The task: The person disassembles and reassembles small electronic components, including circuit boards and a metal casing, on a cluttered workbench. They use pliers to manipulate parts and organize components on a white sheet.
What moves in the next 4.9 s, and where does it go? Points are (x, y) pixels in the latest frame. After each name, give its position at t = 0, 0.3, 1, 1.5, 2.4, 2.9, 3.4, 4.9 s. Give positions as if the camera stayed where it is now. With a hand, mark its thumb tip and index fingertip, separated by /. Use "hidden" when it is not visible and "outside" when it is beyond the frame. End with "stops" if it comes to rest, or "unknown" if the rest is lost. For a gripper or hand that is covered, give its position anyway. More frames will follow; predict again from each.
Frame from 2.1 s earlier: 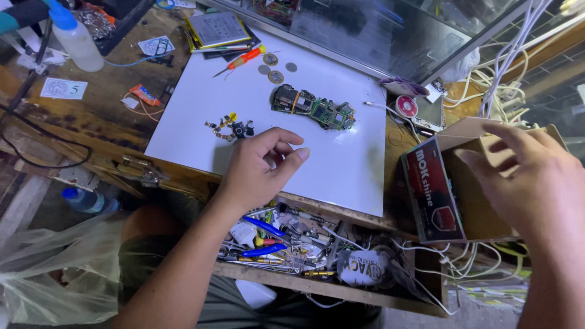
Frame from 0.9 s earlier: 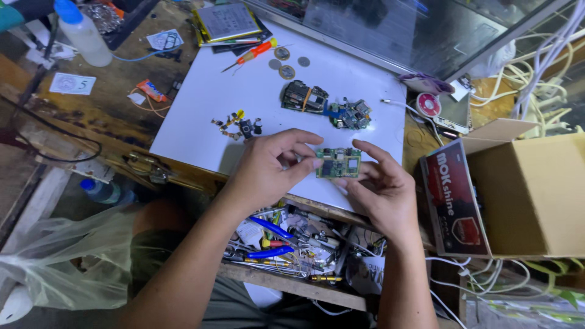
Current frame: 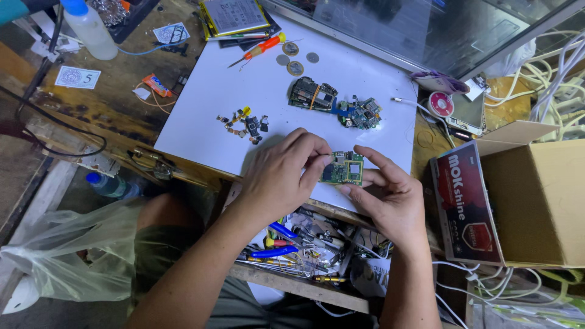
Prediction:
green rectangular circuit board: (342, 168) (350, 167) (357, 169) (350, 156) (349, 171) (356, 163) (364, 162) hidden
left hand: (326, 161)/(320, 154) (313, 139)/(310, 133) (349, 180)/(354, 151) (335, 169)/(342, 152) (334, 156)/(331, 151) (281, 135)/(273, 106) (340, 200)/(337, 154) (334, 149)/(326, 146)
right hand: (348, 189)/(358, 148) (358, 186)/(369, 147) (369, 176)/(370, 167) (352, 176)/(360, 164) (354, 182)/(354, 168) (363, 175)/(364, 159) (369, 172)/(371, 157) (396, 168)/(438, 129)

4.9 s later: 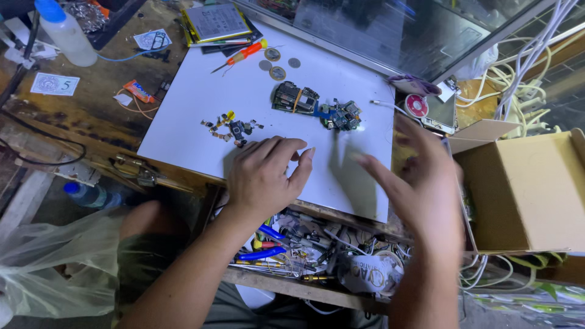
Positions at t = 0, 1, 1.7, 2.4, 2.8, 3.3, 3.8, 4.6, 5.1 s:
blue-green circuit board with metal shields: (345, 115) (351, 148) (335, 159) (333, 163) (370, 151) (378, 148) (376, 146) (363, 154) (366, 155)
left hand: (309, 151)/(302, 149) (304, 150)/(296, 151) (312, 167)/(307, 155) (315, 170)/(309, 163) (318, 172)/(310, 167) (360, 162)/(363, 136) (362, 160)/(354, 135) (344, 157)/(340, 137) (348, 161)/(347, 151)
right hand: (370, 165)/(406, 126) (337, 170)/(368, 129) (328, 184)/(352, 139) (325, 190)/(341, 145) (349, 173)/(378, 132) (350, 165)/(381, 130) (348, 170)/(380, 132) (362, 172)/(373, 135) (362, 170)/(370, 136)

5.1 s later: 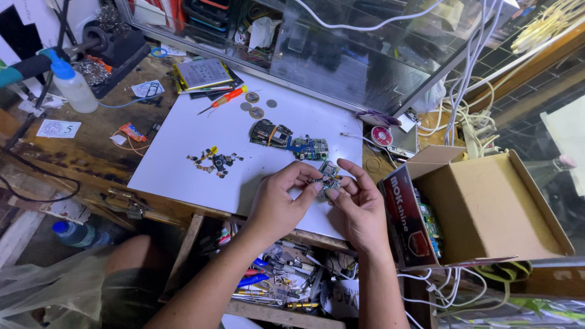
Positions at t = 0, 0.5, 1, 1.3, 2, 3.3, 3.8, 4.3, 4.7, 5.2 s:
blue-green circuit board with metal shields: (329, 177) (323, 175) (317, 170) (314, 169) (309, 174) (306, 192) (299, 198) (291, 202) (295, 195) (411, 170)
left hand: (319, 185)/(317, 176) (322, 189)/(320, 174) (312, 182)/(310, 176) (310, 182)/(305, 176) (238, 155)/(235, 148) (297, 186)/(297, 189) (292, 186)/(290, 192) (269, 159)/(273, 162) (235, 163)/(224, 142) (396, 178)/(398, 166)
right hand: (334, 193)/(340, 163) (334, 189)/(339, 162) (328, 188)/(335, 160) (325, 187)/(334, 160) (323, 185)/(326, 171) (310, 200)/(310, 193) (313, 204)/(308, 196) (307, 205)/(302, 200) (306, 200)/(303, 189) (315, 188)/(318, 169)

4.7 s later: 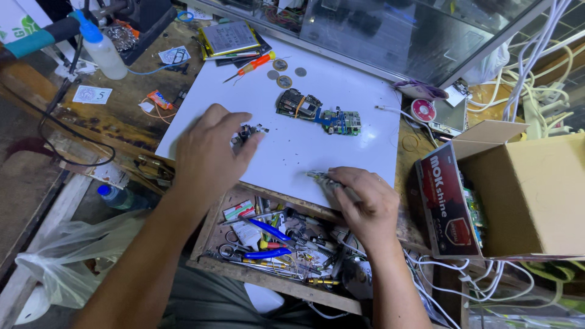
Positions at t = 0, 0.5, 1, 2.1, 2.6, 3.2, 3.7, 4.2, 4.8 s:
blue-green circuit board with metal shields: (325, 180) (472, 164) hidden hidden hidden hidden hidden hidden hidden
stack of green circuit boards: (342, 122) (342, 122) (343, 127) (387, 162) (370, 173) (365, 175) (362, 173) (354, 194) (384, 193)
circuit board bundle with orange band: (299, 105) (299, 105) (299, 105) (329, 154) (314, 125) stops
blue rubber band: hidden hidden hidden (389, 163) (374, 177) (368, 178) (363, 172) (358, 194) (385, 193)
left hand: (264, 141)/(253, 118) (451, 172)/(455, 158) (338, 141)/(347, 104) (352, 180)/(352, 138) (361, 179)/(365, 169) (355, 178)/(360, 167) (347, 176)/(340, 165) (328, 165)/(356, 137) (344, 172)/(351, 160)
right hand: (337, 186)/(335, 174) (347, 173)/(352, 153) (364, 162)/(368, 148) (412, 163)/(403, 149) (392, 162)/(377, 145) (381, 162)/(367, 152) (348, 204)/(360, 150) (351, 230)/(349, 172) (410, 218)/(371, 160)

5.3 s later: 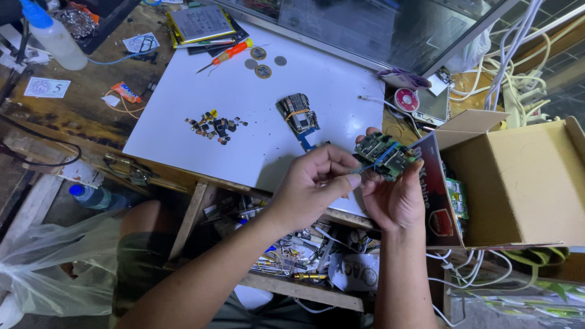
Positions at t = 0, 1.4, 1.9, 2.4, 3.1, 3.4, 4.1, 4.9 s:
stack of green circuit boards: (387, 155) (345, 180) (336, 166) (341, 161) (360, 156) (364, 157) (372, 159) (375, 166)
blue rubber band: (379, 160) (331, 164) (326, 162) (332, 161) (336, 151) (332, 156) (319, 163) (301, 174)
green notched circuit board: hidden hidden hidden hidden (359, 153) (364, 154) (363, 154) (346, 148)
left hand: (352, 181)/(353, 169) (323, 149)/(312, 161) (326, 163)/(327, 150) (325, 162)/(325, 156) (329, 158)/(338, 126) (317, 142)/(324, 130) (350, 157)/(349, 149) (333, 167)/(323, 160)
right hand: (425, 163)/(373, 132) (362, 172)/(352, 156) (350, 160)/(348, 146) (357, 157)/(355, 142) (377, 152)/(382, 130) (382, 151)/(382, 129) (414, 165)/(381, 128) (351, 163)/(352, 161)

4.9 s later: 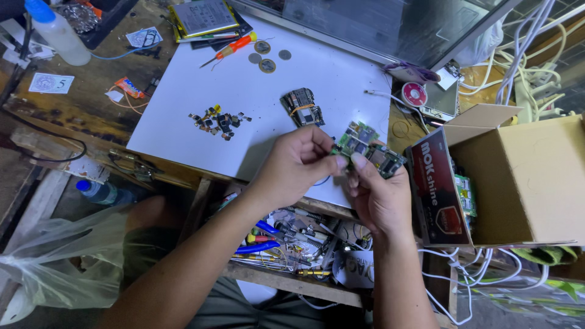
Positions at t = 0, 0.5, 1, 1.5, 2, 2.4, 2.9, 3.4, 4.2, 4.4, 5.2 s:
stack of green circuit boards: (384, 161) (371, 170) (360, 175) (359, 172) (375, 165) (372, 169) (377, 175) (370, 166) (373, 161) (367, 169) (388, 160)
green notched circuit board: (355, 143) (338, 154) (331, 152) (332, 153) (339, 153) (331, 160) (339, 171) (334, 157) (330, 175) stops
thin dark circuit board: hidden hidden hidden hidden hidden hidden hidden hidden (371, 161) (365, 169) (326, 152)
left hand: (341, 161)/(330, 154) (335, 147)/(334, 145) (329, 149)/(318, 150) (328, 148)/(316, 142) (255, 142)/(249, 117) (328, 153)/(330, 150) (318, 150)/(326, 158) (313, 175)/(313, 125) (342, 195)/(342, 139) (361, 199)/(373, 146) (327, 172)/(331, 127)
right hand: (359, 158)/(360, 155) (341, 163)/(343, 153) (336, 169)/(340, 155) (334, 167)/(334, 156) (344, 158)/(346, 149) (341, 167)/(341, 154) (346, 173)/(345, 169) (341, 163)/(340, 155) (393, 150)/(360, 133) (398, 154)/(370, 137) (425, 145)/(375, 129)

